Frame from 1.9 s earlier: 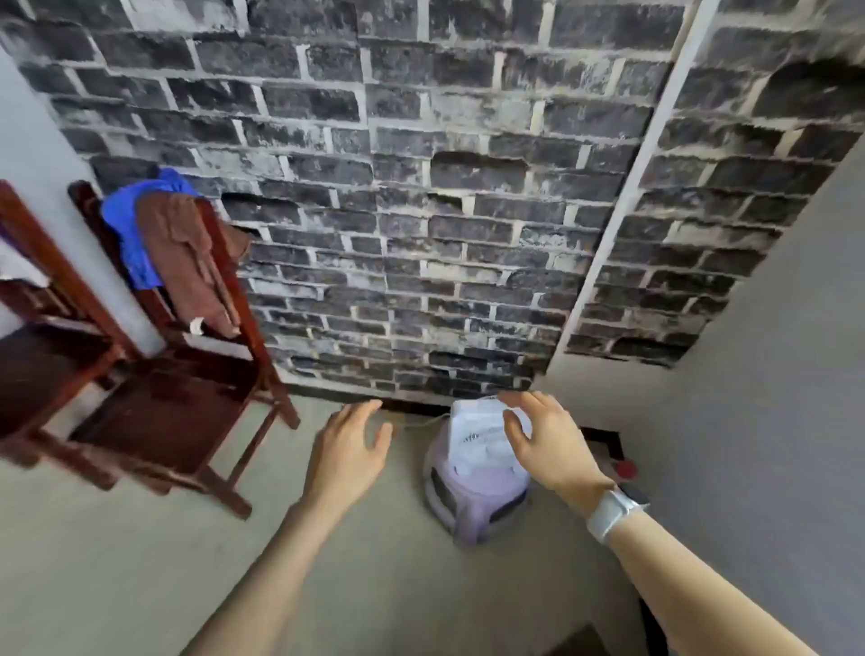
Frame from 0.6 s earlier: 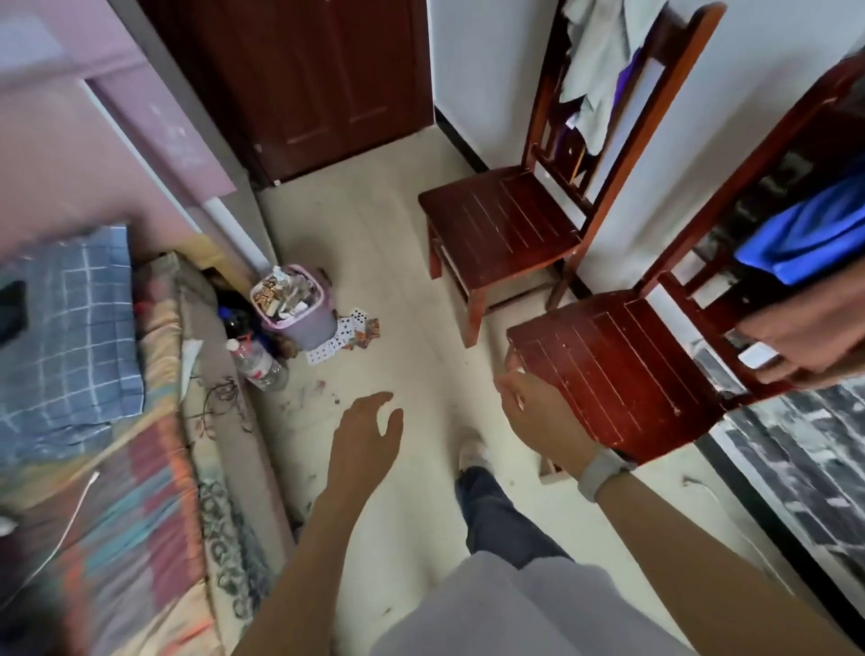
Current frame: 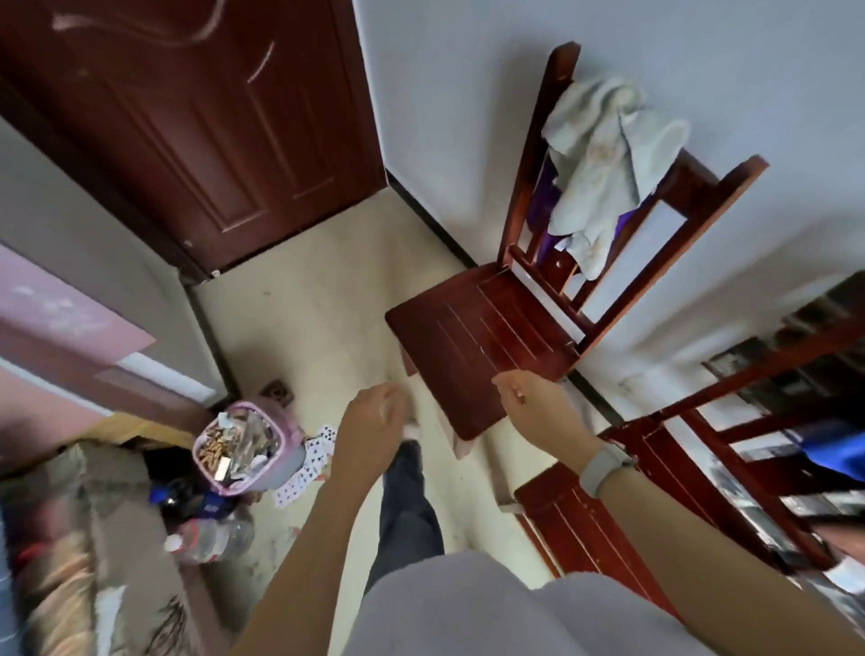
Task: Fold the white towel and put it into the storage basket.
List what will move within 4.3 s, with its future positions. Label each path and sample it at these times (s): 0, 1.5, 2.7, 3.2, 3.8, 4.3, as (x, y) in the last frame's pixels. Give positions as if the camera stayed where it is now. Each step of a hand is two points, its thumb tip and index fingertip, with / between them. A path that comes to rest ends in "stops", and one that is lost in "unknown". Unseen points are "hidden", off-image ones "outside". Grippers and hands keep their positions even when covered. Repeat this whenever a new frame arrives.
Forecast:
white towel with orange leaf pattern: (605, 162) (688, 154) (572, 277) (610, 303) (620, 331) (574, 333)
left hand: (398, 399)/(398, 385) (605, 44)/(603, 50) (549, 181)/(517, 221) (573, 215)/(563, 242) (582, 269)/(590, 264) (520, 209)/(528, 216)
right hand: (504, 384)/(491, 378) (816, 81)/(801, 76) (633, 204)/(624, 207) (669, 235)/(648, 236) (696, 274)/(673, 290) (739, 387)/(717, 385)

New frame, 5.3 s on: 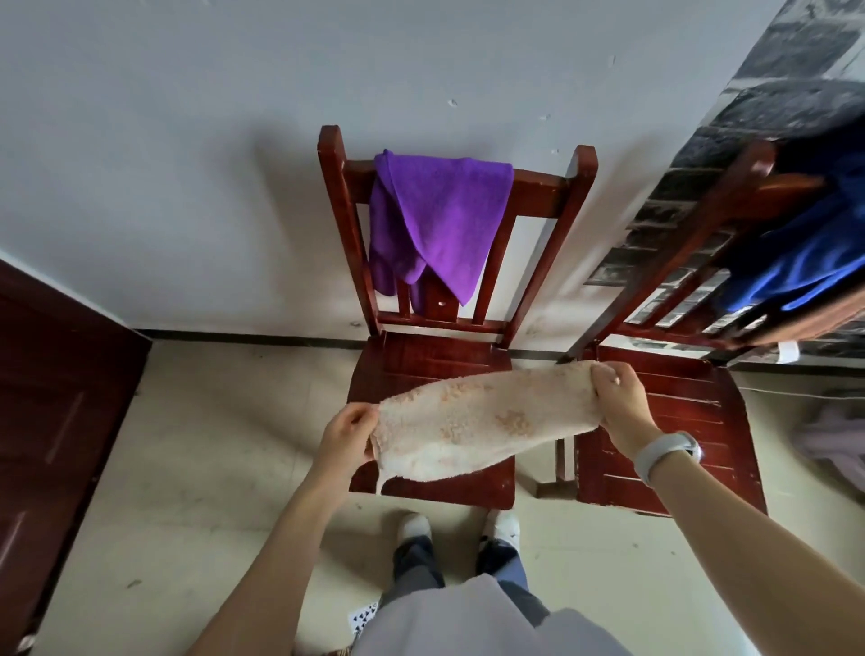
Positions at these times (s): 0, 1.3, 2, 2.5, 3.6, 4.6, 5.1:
white towel with orange leaf pattern: (484, 419) (460, 473) (442, 397) (442, 400) (449, 398) (439, 395) (440, 420)
left hand: (376, 410)/(383, 414) (351, 475)/(352, 467) (374, 349)/(361, 345) (373, 443)/(357, 446) (395, 450)/(396, 457) (353, 403)/(354, 405) (327, 408)/(329, 408)
right hand: (597, 368)/(593, 364) (574, 480)/(565, 479) (533, 360)/(537, 344) (495, 460)/(510, 464) (517, 444)/(514, 447) (530, 417)/(528, 419) (549, 415)/(544, 407)

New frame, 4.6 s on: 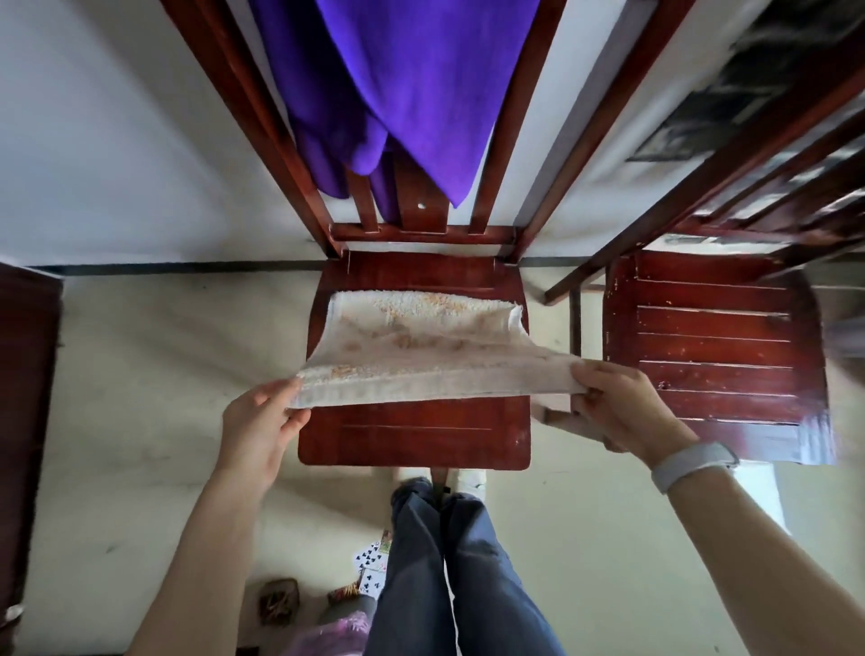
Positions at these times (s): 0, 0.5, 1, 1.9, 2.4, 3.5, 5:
white towel with orange leaf pattern: (430, 352) (437, 410) (426, 389) (413, 430) (429, 480) (425, 341) (420, 374)
left hand: (298, 377)/(301, 381) (237, 413)/(239, 416) (231, 396)/(241, 382) (211, 427)/(224, 406) (224, 498)/(225, 478) (316, 246)/(318, 242) (326, 419)/(319, 420)
right hand: (566, 373)/(565, 377) (616, 390)/(610, 379) (614, 397)/(605, 371) (608, 445)/(596, 424) (637, 496)/(630, 489) (543, 262)/(539, 256) (527, 433)/(530, 436)

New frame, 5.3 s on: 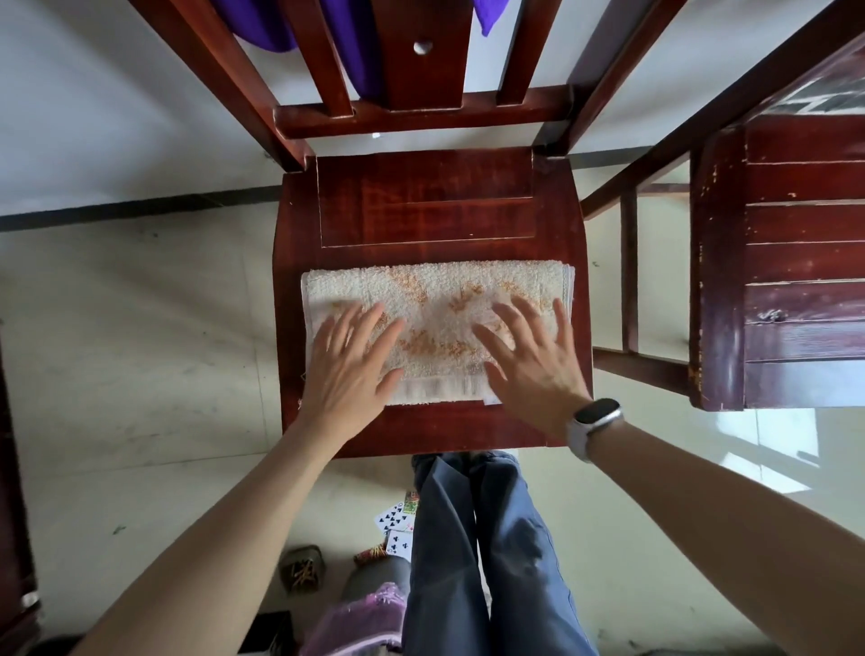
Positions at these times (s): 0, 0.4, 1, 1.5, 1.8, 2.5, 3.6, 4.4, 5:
white towel with orange leaf pattern: (438, 330) (438, 330) (434, 333) (440, 334) (380, 328) (370, 337) (382, 337) (428, 331) (601, 437)
left hand: (397, 371)/(393, 318) (423, 388)/(402, 282) (428, 371)/(409, 309) (405, 366)/(405, 325) (336, 347)/(360, 338) (299, 373)/(310, 374) (369, 276)/(360, 243) (377, 311)/(351, 298) (541, 383)/(508, 331)
right hand: (487, 365)/(481, 326) (450, 379)/(446, 305) (556, 321)/(560, 333) (550, 321)/(542, 305) (389, 317)/(394, 252) (385, 259)/(398, 249) (413, 355)/(430, 374) (475, 328)/(476, 339) (684, 449)/(680, 422)

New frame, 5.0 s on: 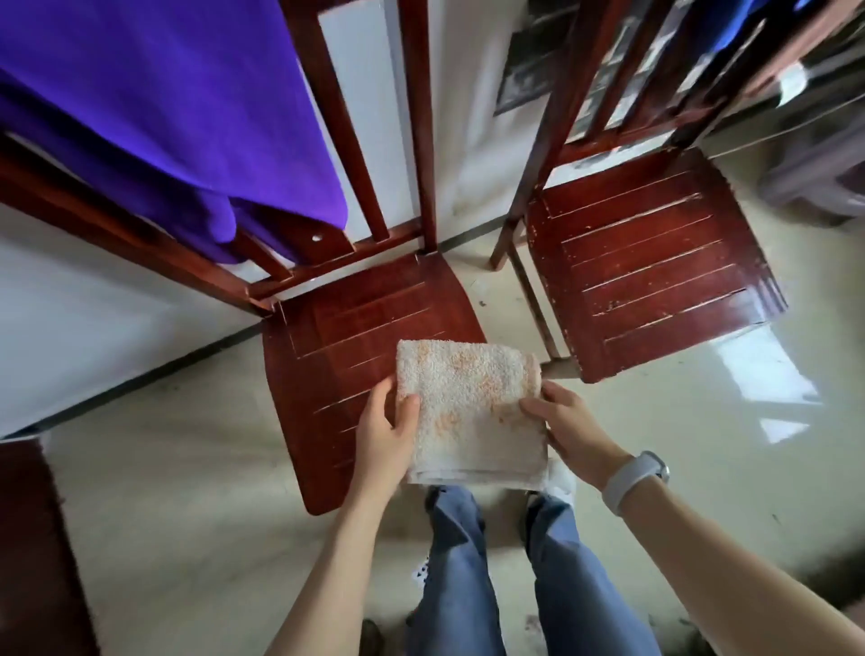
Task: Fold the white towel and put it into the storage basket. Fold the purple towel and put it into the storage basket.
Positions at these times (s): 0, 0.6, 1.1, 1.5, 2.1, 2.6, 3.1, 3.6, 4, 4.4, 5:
white towel with orange leaf pattern: (470, 413) outside outside outside outside outside outside outside outside outside hidden
left hand: (416, 391)/(399, 370) outside outside outside outside outside outside outside outside outside outside
right hand: (521, 404)/(511, 390) outside outside outside outside outside outside outside outside outside outside

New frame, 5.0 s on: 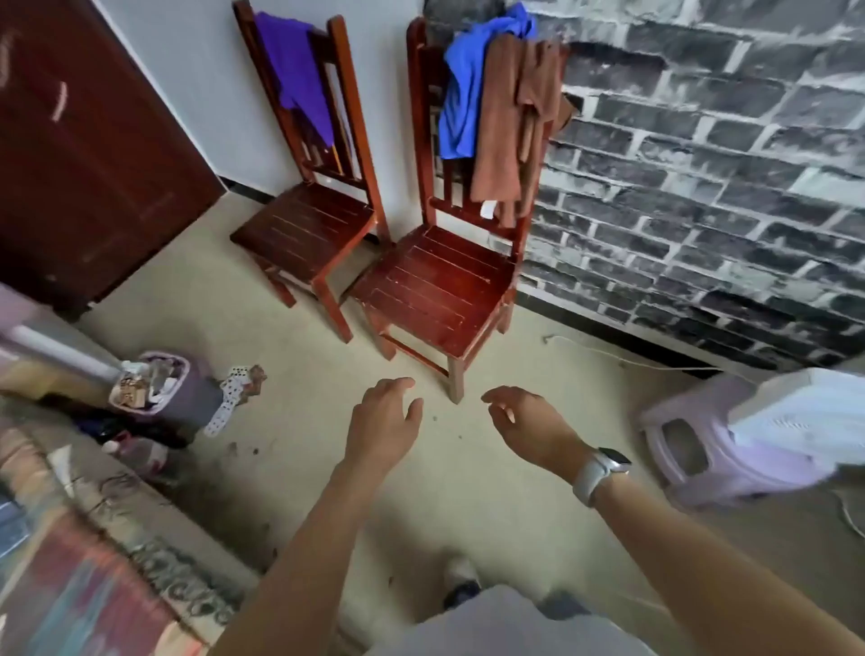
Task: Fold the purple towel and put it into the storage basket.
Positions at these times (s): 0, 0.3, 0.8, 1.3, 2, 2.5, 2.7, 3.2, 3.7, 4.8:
purple towel: (297, 70) (297, 70) (297, 70) (297, 70) (288, 65) (257, 62) (256, 96) (258, 111) (252, 75) (258, 116)
left hand: (415, 394)/(408, 375) (301, 336)/(298, 324) (213, 149)/(212, 145) (218, 37)/(225, 38) (246, 9)/(252, 10) (199, 2)/(216, 20) (212, 31)/(223, 41) outside (214, 22)/(224, 17) (196, 44)/(202, 43)
right hand: (494, 403)/(480, 394) (366, 322)/(358, 324) (275, 144)/(271, 150) (279, 42)/(280, 43) (279, 26)/(284, 17) (228, 58)/(234, 61) (230, 76)/(224, 65) (261, 90)/(264, 92) outside (285, 67)/(291, 76)

